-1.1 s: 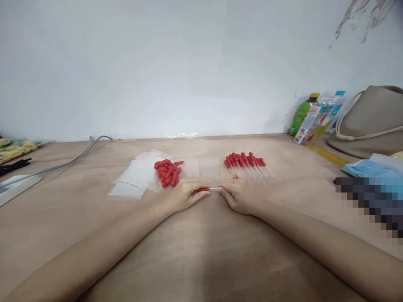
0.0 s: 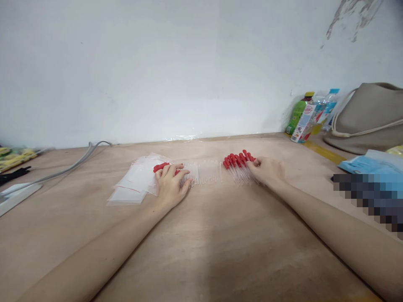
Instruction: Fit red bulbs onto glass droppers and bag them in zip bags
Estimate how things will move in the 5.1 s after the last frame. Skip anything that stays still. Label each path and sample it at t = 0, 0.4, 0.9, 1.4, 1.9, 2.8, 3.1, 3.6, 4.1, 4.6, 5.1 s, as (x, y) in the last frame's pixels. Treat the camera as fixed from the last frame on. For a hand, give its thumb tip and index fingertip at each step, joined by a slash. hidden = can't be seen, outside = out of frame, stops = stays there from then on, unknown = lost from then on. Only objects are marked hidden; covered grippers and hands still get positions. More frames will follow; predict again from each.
red rubber bulb: hidden hidden (169, 169) (175, 173) (177, 174) (199, 183) (201, 189) (201, 189) (201, 190) (201, 192) (227, 153)
glass dropper tube: hidden hidden hidden hidden (223, 169) (211, 185) (211, 189) (213, 188) (214, 189) (213, 191) (237, 163)
left hand: (190, 178)/(190, 173) (185, 173)/(183, 169) (174, 169)/(175, 171) (181, 181)/(169, 182) (181, 173)/(176, 179) (204, 186)/(204, 184) (204, 190)/(205, 190) (207, 192)/(208, 189) (208, 193)/(209, 191) (209, 194)/(211, 193) (199, 185)/(199, 175)
right hand: (250, 162)/(254, 171) (237, 166)/(240, 171) (223, 169)/(226, 173) (222, 170)/(223, 175) (229, 175)/(224, 170) (218, 187)/(218, 190) (218, 188)/(215, 192) (219, 189)/(218, 191) (221, 188)/(220, 192) (218, 190)/(220, 197) (237, 163)/(238, 169)

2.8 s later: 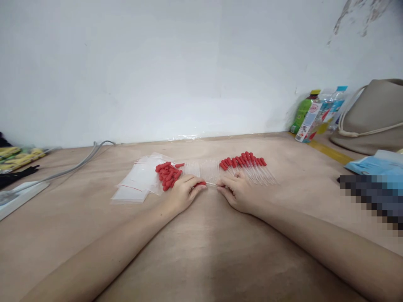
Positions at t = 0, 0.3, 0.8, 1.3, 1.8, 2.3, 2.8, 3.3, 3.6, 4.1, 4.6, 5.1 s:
red rubber bulb: (201, 183) (203, 189) (202, 189) (203, 190) (202, 192) (228, 153) (262, 159) (256, 157) hidden hidden hidden hidden
glass dropper tube: (213, 185) (212, 189) (214, 188) (216, 189) (215, 191) (239, 162) hidden hidden hidden hidden hidden hidden
red rubber bulb: hidden hidden hidden hidden hidden hidden hidden hidden hidden (176, 177) (183, 177) (208, 192)
glass dropper tube: hidden hidden hidden hidden hidden hidden hidden hidden hidden hidden (219, 155) (218, 181)
left hand: (205, 185)/(206, 184) (205, 190)/(207, 190) (208, 192)/(209, 189) (210, 193)/(211, 191) (211, 194)/(212, 193) (201, 185)/(201, 175) (195, 181)/(195, 177) (188, 174)/(187, 172) (183, 176)/(176, 176) (184, 189)/(176, 184) (182, 181)/(186, 177) (209, 194)/(212, 194)
right hand: (220, 187)/(219, 190) (219, 188)/(216, 192) (221, 189)/(220, 191) (223, 188)/(221, 192) (220, 190)/(222, 197) (239, 163)/(240, 169) (261, 163)/(263, 166) (259, 161)/(258, 161) (232, 167)/(235, 173) (220, 169)/(222, 172) (221, 162)/(222, 165) (231, 184)/(225, 183)

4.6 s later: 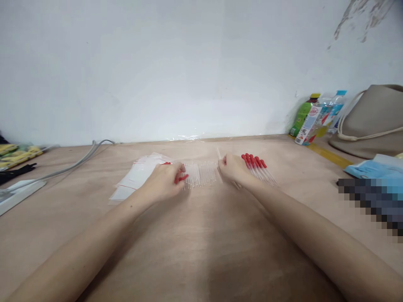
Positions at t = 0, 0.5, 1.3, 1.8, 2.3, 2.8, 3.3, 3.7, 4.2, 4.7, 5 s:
red rubber bulb: (183, 178) (208, 194) (204, 189) (204, 196) (203, 197) (225, 159) (248, 163) hidden hidden hidden hidden
glass dropper tube: (220, 157) (219, 182) (216, 190) (217, 195) (215, 197) (235, 169) hidden hidden hidden hidden hidden
left hand: (182, 182)/(186, 178) (209, 195)/(212, 195) (206, 190)/(207, 191) (210, 199)/(211, 197) (210, 199)/(211, 197) (205, 194)/(206, 183) (206, 196)/(207, 195) (207, 196)/(207, 198) (205, 195)/(205, 195) (179, 174)/(177, 172) (179, 173)/(177, 174)
right hand: (221, 163)/(222, 166) (231, 185)/(225, 184) (224, 193)/(223, 195) (224, 194)/(223, 198) (220, 196)/(224, 204) (236, 172)/(238, 179) (245, 167)/(252, 175) (224, 170)/(228, 176) (220, 170)/(222, 173) (234, 183)/(227, 176) (233, 182)/(230, 184)

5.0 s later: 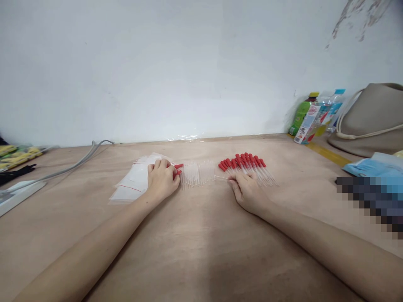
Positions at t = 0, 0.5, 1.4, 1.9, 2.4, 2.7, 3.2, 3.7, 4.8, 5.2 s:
red rubber bulb: (176, 172) (178, 169) (203, 186) (204, 193) (203, 194) (203, 195) (209, 188) hidden hidden hidden
glass dropper tube: (222, 179) (222, 173) (215, 188) (215, 192) (216, 192) (216, 194) (221, 191) hidden hidden hidden
left hand: (178, 173)/(176, 174) (181, 170)/(180, 170) (206, 189)/(208, 188) (209, 194)/(211, 194) (209, 196)/(210, 195) (210, 198)/(211, 196) (205, 194)/(207, 183) (204, 194)/(205, 191) (174, 182)/(174, 179) (172, 183)/(175, 177)
right hand: (232, 182)/(229, 183) (234, 180)/(225, 176) (222, 191)/(218, 192) (223, 192)/(217, 192) (224, 191)/(222, 195) (221, 193)/(224, 201) (226, 189)/(228, 193) (241, 165)/(245, 174) (212, 169)/(213, 170) (213, 162)/(215, 165)

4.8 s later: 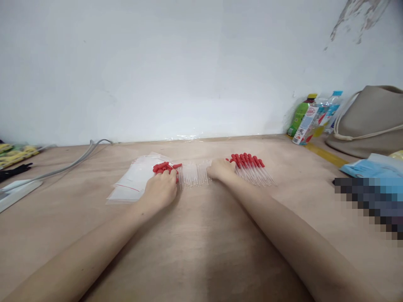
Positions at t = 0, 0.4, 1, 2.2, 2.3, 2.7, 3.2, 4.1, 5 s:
red rubber bulb: hidden hidden (202, 188) (202, 194) (201, 194) (201, 196) (202, 197) (233, 158) hidden
glass dropper tube: hidden (212, 156) (216, 183) (216, 193) (215, 193) (214, 195) (214, 196) hidden hidden
left hand: (173, 181)/(172, 179) (171, 183)/(174, 176) (205, 190)/(207, 189) (209, 197)/(209, 196) (209, 197)/(209, 195) (210, 199)/(209, 196) (210, 200)/(210, 198) (208, 196)/(208, 193) (175, 182)/(167, 187)
right hand: (211, 169)/(212, 170) (212, 162)/(214, 165) (227, 186)/(222, 185) (223, 192)/(222, 195) (224, 192)/(222, 195) (222, 194)/(221, 198) (218, 195)/(221, 204) (235, 165)/(238, 172) (210, 170)/(211, 169)

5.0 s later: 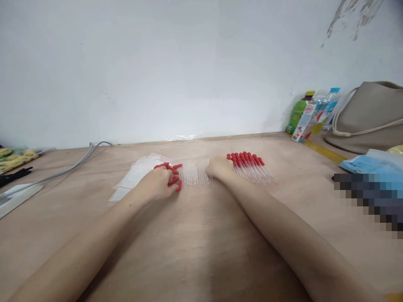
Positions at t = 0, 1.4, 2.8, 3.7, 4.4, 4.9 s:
red rubber bulb: (173, 180) (206, 189) (204, 196) (225, 160) (222, 161) hidden
glass dropper tube: hidden (217, 187) (216, 195) (232, 168) hidden hidden
left hand: (176, 183)/(169, 187) (208, 191)/(208, 190) (211, 198)/(210, 197) (208, 196)/(206, 198) (208, 196)/(206, 198) (174, 186)/(173, 186)
right hand: (211, 170)/(211, 168) (226, 191)/(223, 190) (221, 195)/(223, 201) (230, 165)/(234, 174) (222, 162)/(228, 168) (212, 165)/(211, 167)

